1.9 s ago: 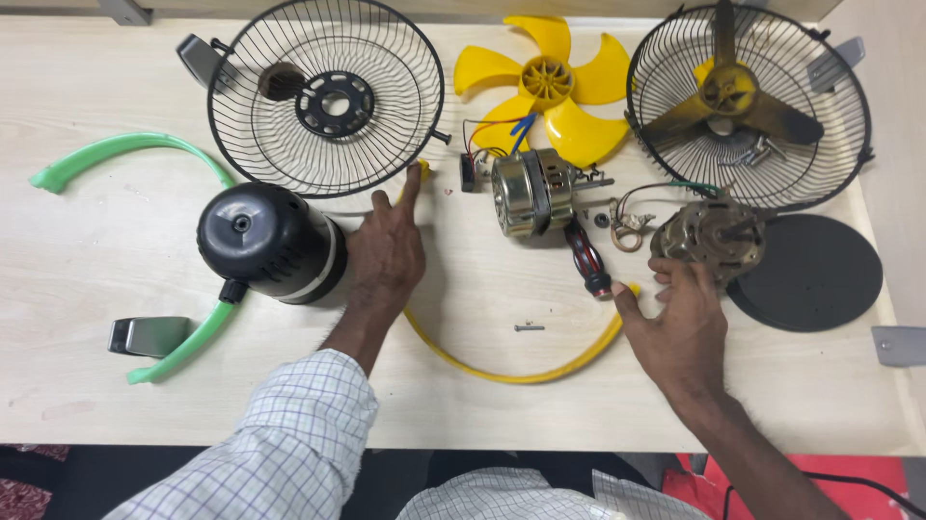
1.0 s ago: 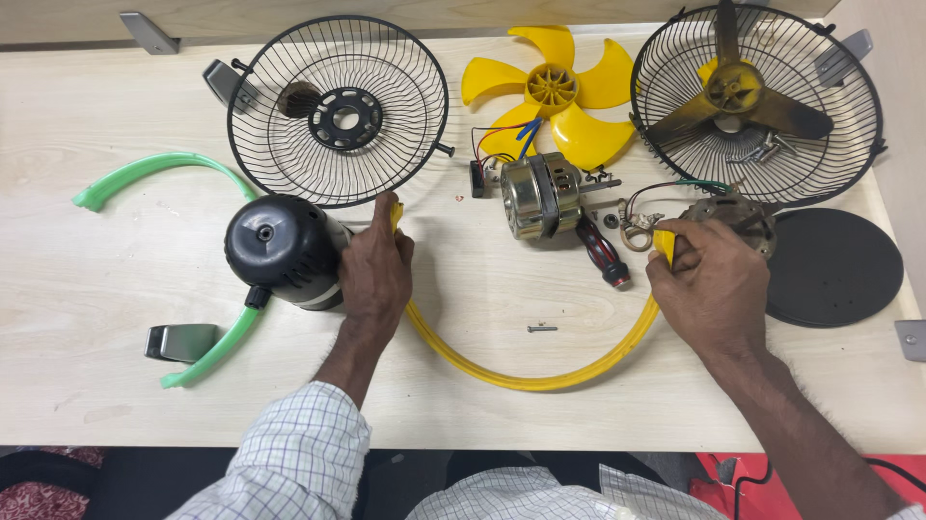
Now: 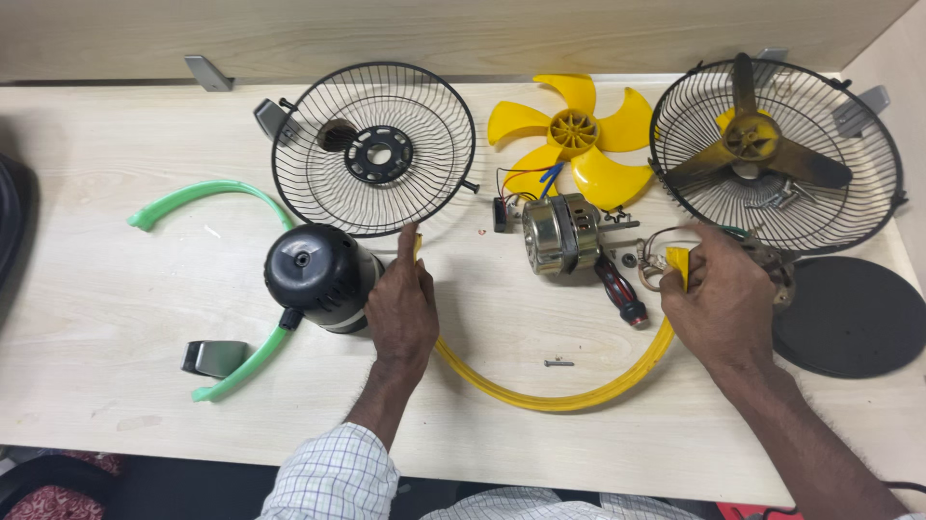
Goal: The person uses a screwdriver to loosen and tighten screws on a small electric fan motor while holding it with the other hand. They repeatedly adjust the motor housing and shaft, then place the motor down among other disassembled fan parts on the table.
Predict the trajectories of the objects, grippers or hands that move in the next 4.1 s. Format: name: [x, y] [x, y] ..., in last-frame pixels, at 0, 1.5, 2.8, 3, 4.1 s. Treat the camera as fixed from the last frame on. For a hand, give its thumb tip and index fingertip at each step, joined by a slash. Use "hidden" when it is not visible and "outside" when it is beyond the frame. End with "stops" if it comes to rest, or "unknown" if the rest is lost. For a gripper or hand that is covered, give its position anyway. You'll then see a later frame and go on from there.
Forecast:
left hand: [423, 270]/[407, 224] [491, 279]/[481, 243] [517, 234]/[520, 221] [503, 243]/[510, 234] [552, 247]/[547, 240]
right hand: [670, 277]/[684, 230] [619, 230]/[623, 201] [633, 236]/[640, 214] [580, 266]/[594, 253] [561, 267]/[579, 261]

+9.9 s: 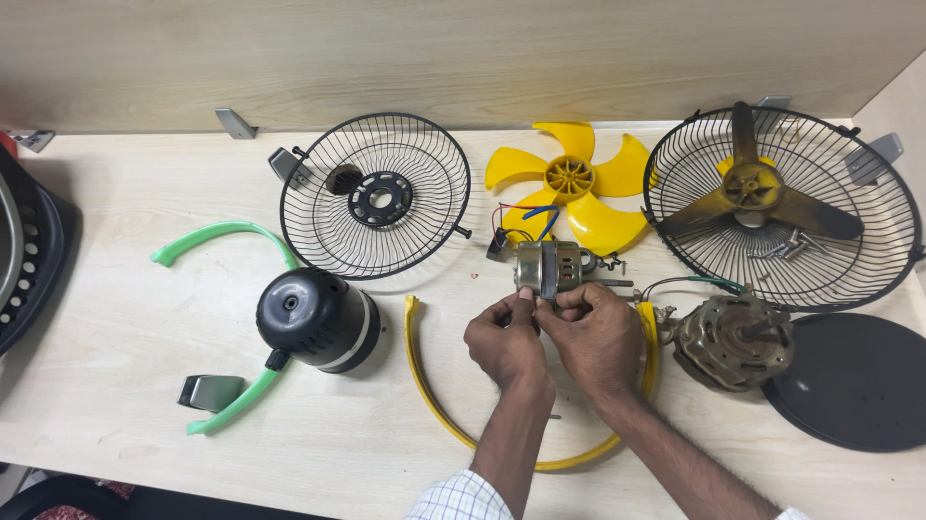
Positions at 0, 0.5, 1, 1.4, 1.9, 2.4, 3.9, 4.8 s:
left hand: [525, 291]/[525, 300] [524, 289]/[526, 306] [524, 286]/[527, 306] [525, 289]/[525, 301] [526, 279]/[526, 303] [529, 288]/[528, 313] [407, 319]/[400, 288] [400, 284]/[401, 294]
right hand: [540, 309]/[560, 306] [540, 307]/[559, 307] [540, 308]/[559, 308] [540, 309]/[559, 308] [538, 309]/[559, 305] [538, 304]/[559, 308] [622, 310]/[643, 280] [645, 298]/[648, 297]

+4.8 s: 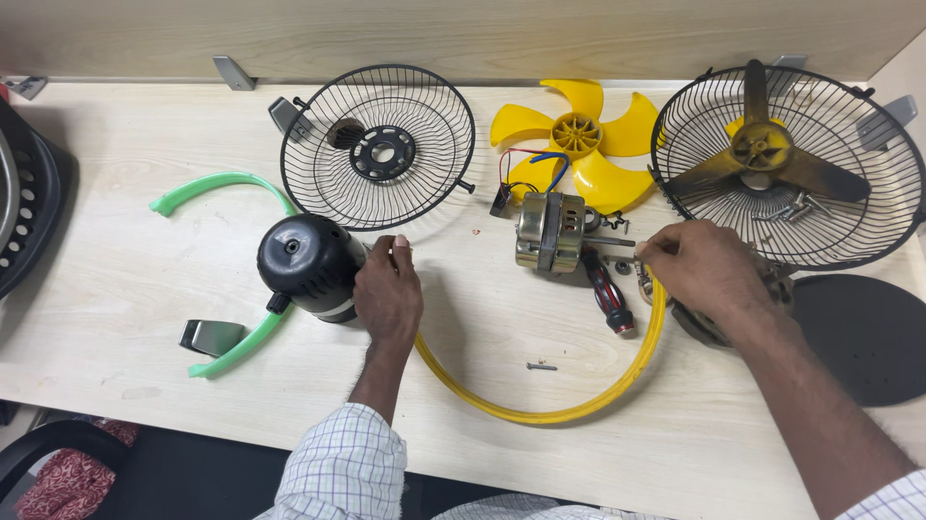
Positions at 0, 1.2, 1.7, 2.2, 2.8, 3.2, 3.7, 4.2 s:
red and black screwdriver: [606, 293] [608, 276] [600, 267] [645, 249] [642, 264] stops
left hand: [403, 239]/[403, 251] [598, 261]/[514, 217] [589, 255]/[515, 226] [569, 242]/[509, 215] [570, 252]/[516, 208] [566, 257]/[520, 208] stops
right hand: [646, 258]/[649, 258] [598, 288]/[616, 281] [608, 294]/[623, 294] [661, 269]/[673, 261] [662, 287]/[666, 265] [660, 296]/[662, 275] [655, 291]/[660, 275] [653, 287]/[656, 268]

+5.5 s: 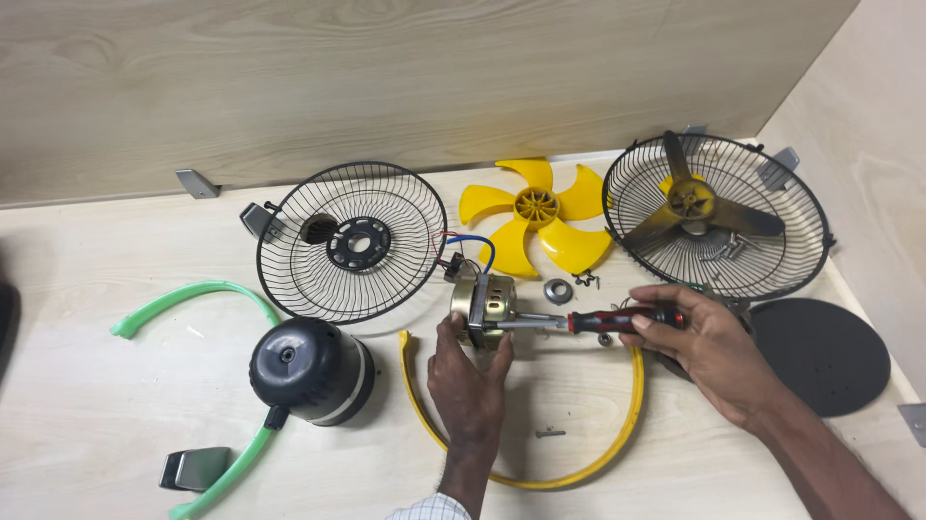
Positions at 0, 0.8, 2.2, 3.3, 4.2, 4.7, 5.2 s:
right hand: [642, 321]/[631, 302] [657, 321]/[646, 304] [662, 328]/[653, 312] [664, 334]/[652, 313] [659, 350]/[649, 319] [662, 343]/[655, 319] [677, 320]/[663, 332]

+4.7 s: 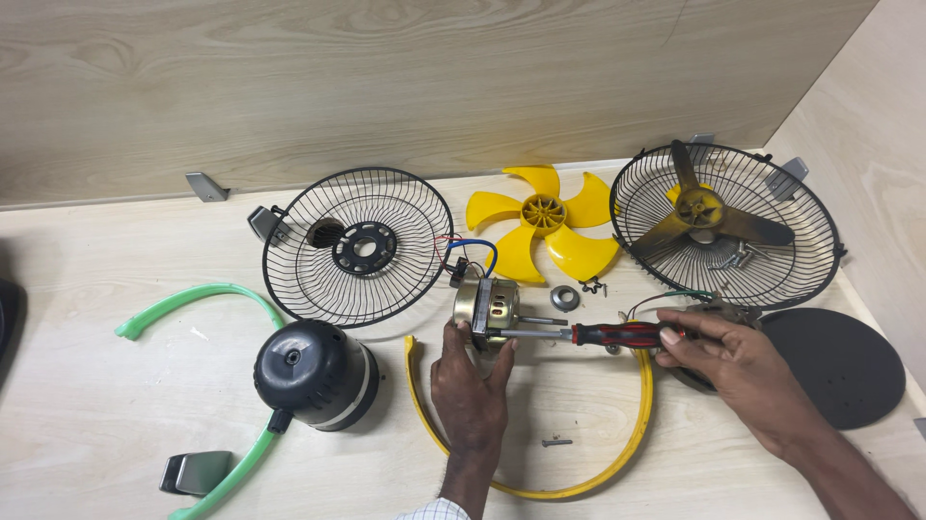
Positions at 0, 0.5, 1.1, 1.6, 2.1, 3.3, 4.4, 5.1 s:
red and black screwdriver: [586, 334] [586, 331] [584, 333] [583, 332] [582, 333] [578, 326] [570, 325] [568, 332]
right hand: [669, 342]/[660, 318] [683, 318]/[669, 331] [663, 334]/[655, 323] [677, 312]/[663, 341] [662, 328]/[648, 322] [660, 328]/[644, 314] [647, 321]/[634, 305] [649, 314]/[634, 352]

